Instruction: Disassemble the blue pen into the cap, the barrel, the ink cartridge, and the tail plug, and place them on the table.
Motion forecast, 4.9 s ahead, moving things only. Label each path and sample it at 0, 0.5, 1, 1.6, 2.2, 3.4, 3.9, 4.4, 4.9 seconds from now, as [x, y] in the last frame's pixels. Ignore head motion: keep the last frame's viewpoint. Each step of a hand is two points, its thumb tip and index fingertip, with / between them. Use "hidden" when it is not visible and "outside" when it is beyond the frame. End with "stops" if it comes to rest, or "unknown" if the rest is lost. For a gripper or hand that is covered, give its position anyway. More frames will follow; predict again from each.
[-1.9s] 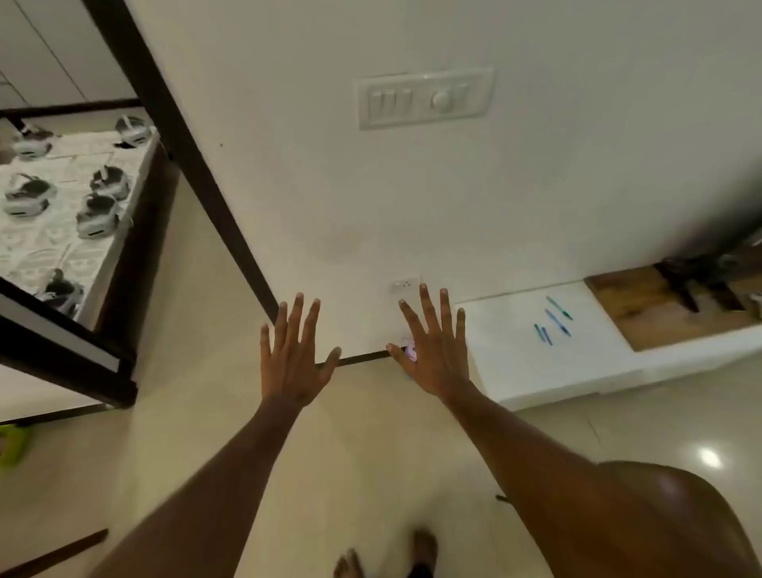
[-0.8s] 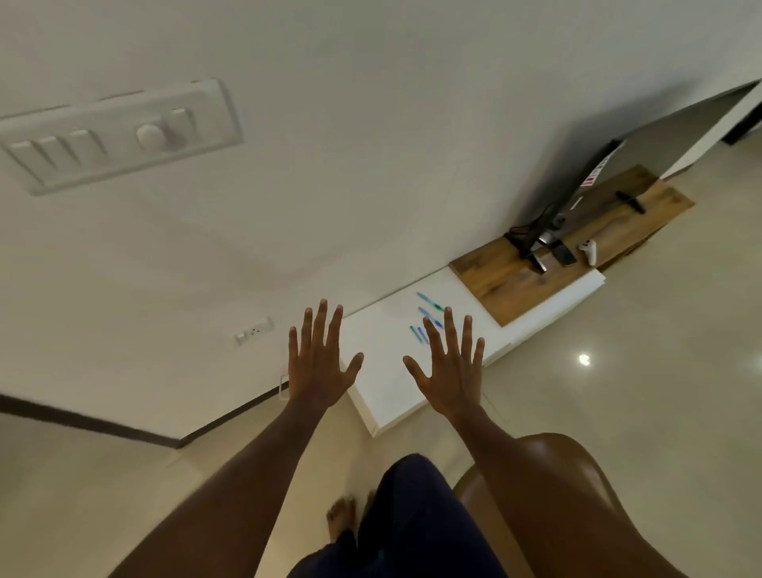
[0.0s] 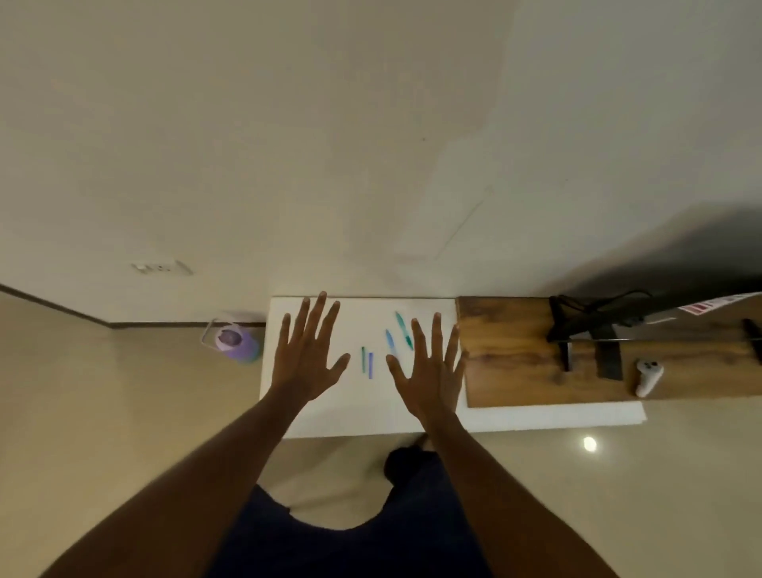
blue pen barrel: [391, 343] [391, 343] [391, 343] [391, 343] [393, 354] [341, 408] [330, 406] [337, 415] [340, 419]
small light blue pen cap: [387, 333] [387, 333] [387, 333] [387, 333] [388, 333] [344, 374] [347, 383] [349, 392] [349, 392]
left hand: [348, 355]/[333, 304] [349, 373]/[333, 338] [347, 379]/[332, 346] [349, 390]/[335, 356] [347, 385]/[340, 356] [344, 388]/[342, 387] [336, 380]/[331, 381] [344, 385]/[339, 385] [349, 387]/[344, 388]
right hand: [392, 355]/[419, 321] [377, 368]/[395, 340] [374, 373]/[389, 343] [382, 367]/[395, 340] [391, 363]/[396, 355] [343, 373]/[343, 373] [343, 381]/[349, 378] [346, 373]/[348, 372] [352, 370]/[350, 373]

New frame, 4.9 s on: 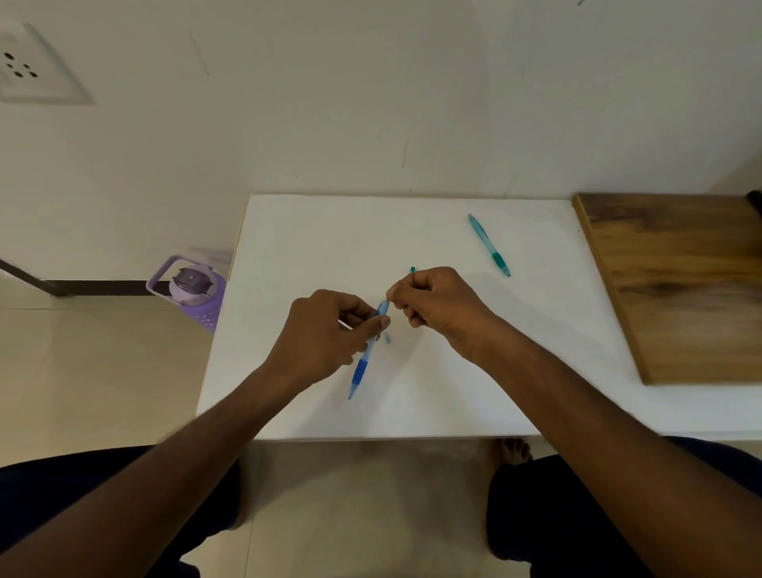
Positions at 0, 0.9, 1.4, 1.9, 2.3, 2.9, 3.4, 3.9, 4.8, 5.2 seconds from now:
blue pen barrel: [368, 350] [352, 349] [360, 360] stops
clear blue refill tube: [432, 295] [432, 295] [441, 300] [446, 306] [414, 303] [405, 297] [432, 297] [418, 297] [388, 315] [388, 318]
small dark blue tube cap: [429, 281] [429, 281] [436, 287] [435, 295] [396, 290] [395, 282] [395, 326] [395, 367] stops
left hand: [387, 319]/[377, 325] [366, 319]/[346, 319] [355, 288]/[336, 283] [364, 286]/[355, 281] [395, 292]/[388, 291] [391, 280]/[385, 279] [397, 336]/[391, 334] [367, 261]/[379, 288] [308, 262]/[402, 257] [316, 263]/[405, 262]
right hand: [393, 292]/[389, 298] [434, 292]/[443, 290] [428, 310]/[452, 301] [439, 313]/[458, 308] [404, 311]/[423, 304] [394, 304]/[407, 284] [418, 295]/[433, 290] [404, 293]/[414, 288] [392, 321]/[389, 301] [397, 318]/[391, 301]

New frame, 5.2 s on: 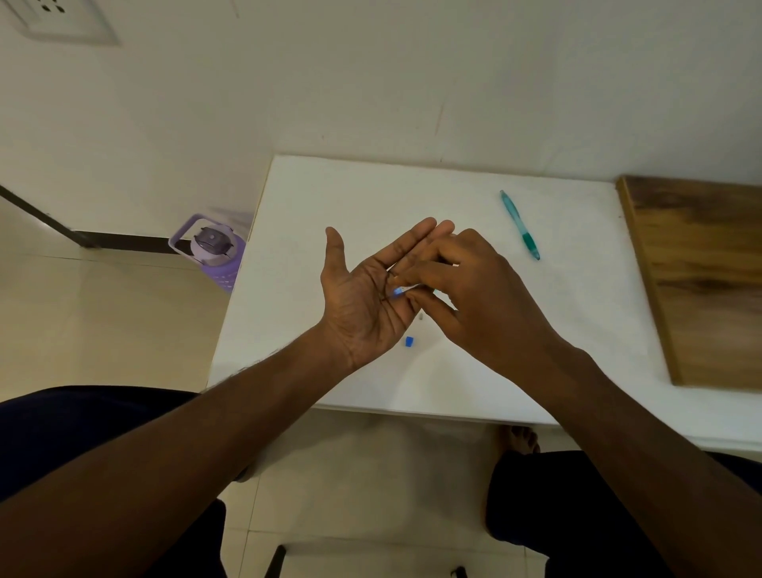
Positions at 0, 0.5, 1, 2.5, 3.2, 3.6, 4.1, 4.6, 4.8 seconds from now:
clear blue refill tube: [408, 288] [431, 279] [467, 253] [436, 270] [433, 271] [428, 274] [468, 313] [474, 317] [477, 319]
thin dark refill lead: hidden hidden [428, 246] [424, 257] [426, 257] [422, 259] [413, 270] [423, 299] [423, 301]
left hand: [337, 227]/[430, 234] [337, 211]/[425, 222] [414, 244]/[420, 252] [418, 244]/[417, 240] [419, 248]/[420, 240] [414, 242]/[408, 241] [405, 234]/[397, 242] [420, 268]/[419, 275] [425, 272]/[422, 280]
right hand: [417, 291]/[412, 272] [417, 284]/[424, 267] [450, 248]/[455, 239] [426, 272]/[441, 267] [424, 274]/[439, 269] [419, 278]/[435, 274] [465, 317]/[478, 314] [421, 293]/[422, 286] [423, 300]/[423, 295]

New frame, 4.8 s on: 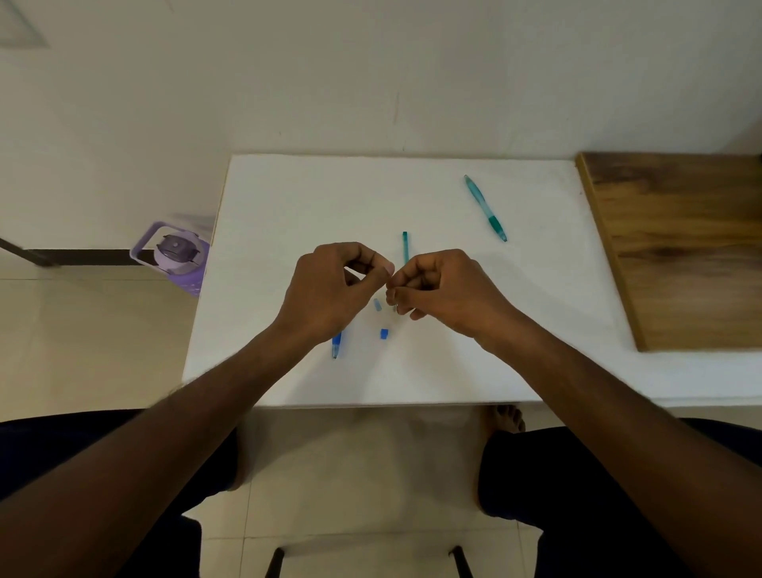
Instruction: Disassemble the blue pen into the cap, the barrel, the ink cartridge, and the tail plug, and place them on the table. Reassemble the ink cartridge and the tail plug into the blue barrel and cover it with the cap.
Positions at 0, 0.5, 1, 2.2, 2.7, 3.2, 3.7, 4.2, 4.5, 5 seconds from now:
blue pen barrel: [337, 341] [346, 314] [376, 262] [384, 268] [368, 276] [347, 260] [342, 255] [364, 257] [371, 259] [364, 259]
tiny grey tail plug: [394, 308] [394, 308] [394, 308] [394, 308] [394, 308] [394, 308] [392, 307] [406, 240] hidden hidden
thin dark refill lead: [392, 292] [399, 266] [407, 239] hidden hidden hidden hidden hidden hidden hidden
left hand: [391, 263]/[388, 271] [358, 286]/[327, 290] [387, 262]/[383, 247] [394, 273]/[391, 256] [386, 249]/[382, 236] [367, 228]/[361, 219] [365, 233]/[358, 223] [382, 257]/[380, 246] stops
right hand: [391, 291]/[392, 286] [408, 264]/[410, 263] [428, 223]/[428, 227] [413, 240]/[416, 237] [400, 219]/[401, 213] [393, 299]/[397, 292] [392, 301]/[395, 296] [415, 237]/[411, 238] [412, 239]/[405, 244] [411, 240]/[405, 244]

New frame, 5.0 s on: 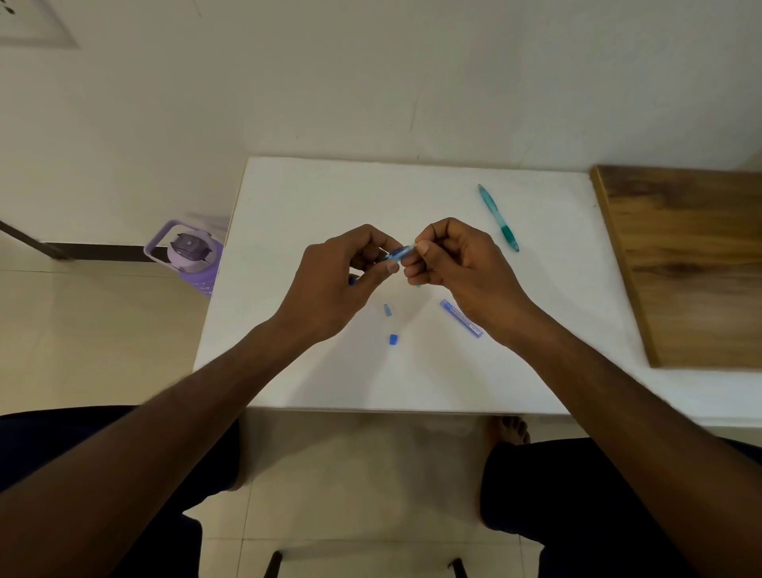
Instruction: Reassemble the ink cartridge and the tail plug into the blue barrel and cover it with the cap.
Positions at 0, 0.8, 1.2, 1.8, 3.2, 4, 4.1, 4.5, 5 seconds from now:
blue pen barrel: [383, 262] [377, 271] [373, 256] [343, 250] [384, 260] [365, 297] [361, 303] [357, 311] [350, 323]
small light blue pen cap: [387, 310] [387, 310] [387, 310] hidden [406, 249] [371, 247] [366, 256] [361, 268] [355, 268]
tiny grey tail plug: hidden [411, 261] [395, 239] [361, 230] hidden hidden hidden hidden hidden
clear blue refill tube: [462, 318] [462, 318] [462, 318] [462, 318] [462, 318] [462, 318] [462, 318] [457, 322] [432, 285]
left hand: [391, 261]/[393, 253] [393, 269]/[396, 261] [377, 256]/[378, 247] [353, 246]/[350, 238] [394, 259]/[393, 252] [376, 265]/[363, 264] [372, 272]/[357, 272] [370, 285]/[349, 276] [399, 327]/[403, 315]
right hand: [424, 246]/[417, 250] [416, 263]/[415, 263] [402, 251]/[403, 239] [381, 291]/[379, 286] [412, 245]/[414, 234] [431, 267]/[438, 261] [435, 289]/[450, 280] [437, 311]/[460, 308] [417, 287]/[434, 282]

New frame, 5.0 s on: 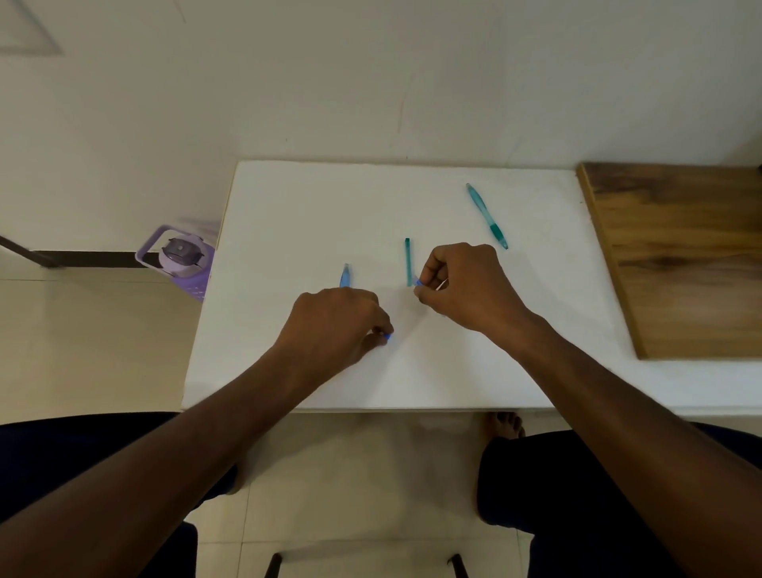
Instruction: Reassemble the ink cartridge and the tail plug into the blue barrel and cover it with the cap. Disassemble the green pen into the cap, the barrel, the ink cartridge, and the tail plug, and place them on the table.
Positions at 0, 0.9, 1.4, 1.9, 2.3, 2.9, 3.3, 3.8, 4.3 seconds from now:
clear blue refill tube: [423, 284] [405, 294] [407, 292] [419, 277] [455, 285] stops
small dark blue tube cap: [388, 337] [387, 283] [388, 284] [412, 270] [446, 266] [446, 267] [446, 267] hidden hidden
green pen barrel: [487, 216] [487, 216] [487, 216] [487, 216] [487, 216] [487, 216] [478, 203] [376, 254] [380, 295]
small green pen cap: [469, 187] [469, 187] [469, 187] [469, 187] [469, 187] [469, 187] [469, 172] [359, 204] [388, 242]
left hand: [391, 326]/[395, 315] [383, 274]/[375, 275] [382, 276]/[378, 278] [377, 273]/[368, 255] [360, 281]/[347, 278] [361, 283]/[347, 281] [355, 266]/[348, 270] [365, 230]/[364, 225] [388, 266]/[385, 264]
right hand: [409, 286]/[426, 281] [383, 288]/[395, 280] [385, 288]/[394, 278] [412, 277]/[423, 273] [437, 273]/[457, 273] [485, 228]/[498, 202] [479, 228]/[493, 213] [384, 298]/[385, 276] [405, 240]/[403, 244]

